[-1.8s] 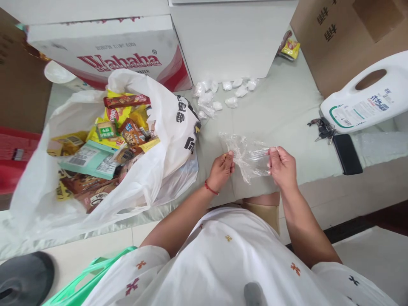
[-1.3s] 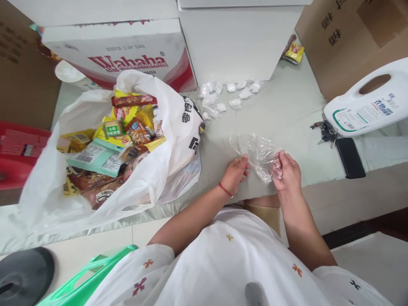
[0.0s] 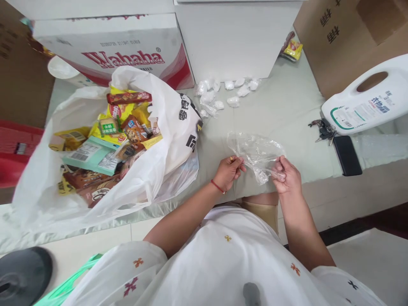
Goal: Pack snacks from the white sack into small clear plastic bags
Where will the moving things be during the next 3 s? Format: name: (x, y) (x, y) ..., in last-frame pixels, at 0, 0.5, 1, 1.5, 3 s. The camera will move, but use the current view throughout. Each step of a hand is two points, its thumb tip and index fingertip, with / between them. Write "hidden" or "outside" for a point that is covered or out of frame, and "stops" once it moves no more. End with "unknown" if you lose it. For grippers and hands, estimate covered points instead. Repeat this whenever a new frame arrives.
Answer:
clear plastic bag: (256, 156) (253, 160) (245, 164) (257, 161) (251, 164)
left hand: (247, 156)/(243, 164) (229, 153)/(223, 156) (225, 169)/(229, 167) (230, 171)/(235, 151) (237, 143)/(233, 140)
right hand: (280, 154)/(277, 161) (281, 154)/(277, 161) (269, 162)/(267, 169) (290, 158)/(288, 163) (216, 197)/(215, 199)

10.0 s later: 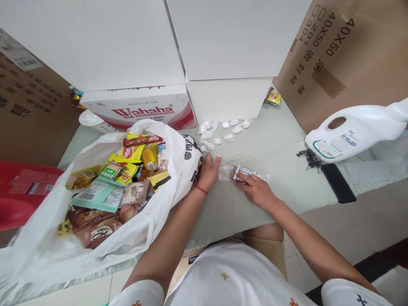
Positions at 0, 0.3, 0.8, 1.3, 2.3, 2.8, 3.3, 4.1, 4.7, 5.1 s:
clear plastic bag: (241, 174) (247, 173) (254, 182) (247, 177) (245, 171) (269, 166) (266, 107) stops
small brown, white and blue snack packet: (243, 174) (244, 172) (250, 179) (248, 177) (245, 171) (269, 166) (266, 107) stops
clear plastic bag: hidden hidden hidden hidden hidden hidden (255, 126) (230, 180) (234, 186) (229, 186)
left hand: (218, 161)/(216, 157) (235, 170)/(237, 171) (248, 182)/(257, 181) (247, 189)/(253, 177) (248, 172)/(245, 168) (240, 184)/(243, 186) (212, 199)/(215, 203) (226, 181)/(224, 186) (224, 184)/(224, 190) (217, 180)/(215, 186)
right hand: (247, 187)/(235, 185) (243, 187)/(233, 185) (275, 178)/(271, 175) (251, 178)/(250, 170) (250, 172)/(245, 169) (270, 164)/(273, 167) (255, 121)/(252, 125) (236, 181)/(239, 182) (244, 182)/(246, 183) (239, 199)/(248, 184)

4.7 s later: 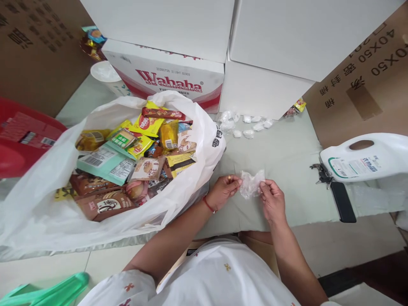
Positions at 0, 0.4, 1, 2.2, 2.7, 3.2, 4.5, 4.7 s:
clear plastic bag: (251, 184) (248, 182) (257, 174) (277, 205) (276, 204) (269, 202) (258, 187) (261, 187)
left hand: (245, 180)/(239, 185) (237, 174)/(231, 179) (240, 177)/(231, 180) (281, 190)/(270, 188) (268, 180)/(258, 183) (277, 184)/(265, 190) unknown
right hand: (263, 182)/(261, 183) (254, 197)/(268, 185) (278, 177)/(275, 180) (297, 180)/(290, 183) (299, 178)/(294, 183) (283, 184)/(277, 187) (279, 181)/(274, 185) (280, 183)/(275, 186)

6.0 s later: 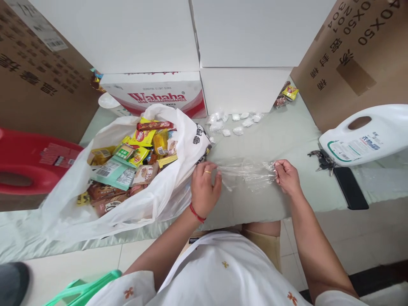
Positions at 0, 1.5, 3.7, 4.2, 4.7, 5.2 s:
clear plastic bag: (247, 173) (251, 160) (249, 172) stops
mint green snack packet: (115, 174) (115, 174) (114, 177) (108, 178) (191, 167) (244, 161)
small beige snack packet: (145, 174) (145, 174) (112, 173) (168, 171) (212, 169) (248, 167)
left hand: (217, 172)/(217, 168) (220, 146)/(221, 150) unknown
right hand: (274, 163)/(275, 166) (273, 133)/(274, 131) (120, 168)/(112, 168) (119, 172)/(114, 176) unknown

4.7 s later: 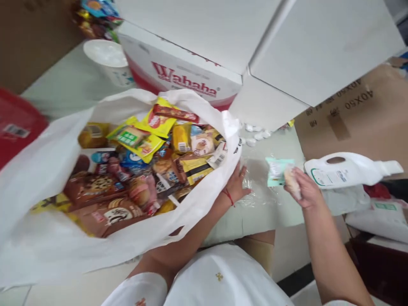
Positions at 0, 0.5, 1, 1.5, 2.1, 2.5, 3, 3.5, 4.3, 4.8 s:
clear plastic bag: (260, 184) (260, 184) (260, 184) (260, 184) (255, 167) (254, 164) (256, 162) (257, 165) (253, 165) (256, 173)
mint green snack packet: (213, 172) (254, 173) (257, 172) (257, 172) (255, 165) (251, 171) (253, 171) (254, 171) (252, 169) (249, 173)
small beige snack packet: (232, 177) (259, 179) (267, 176) (265, 168) (264, 170) (263, 172) (265, 171) (268, 170) (265, 170) (263, 171)
left hand: (252, 192)/(246, 167) (251, 190)/(242, 164) (250, 190)/(242, 164) (247, 176)/(252, 167) (257, 179)/(266, 173) (250, 170)/(242, 171) (268, 182)/(274, 176) (261, 176)/(265, 167) (260, 173)/(263, 171) (246, 154)/(235, 147)

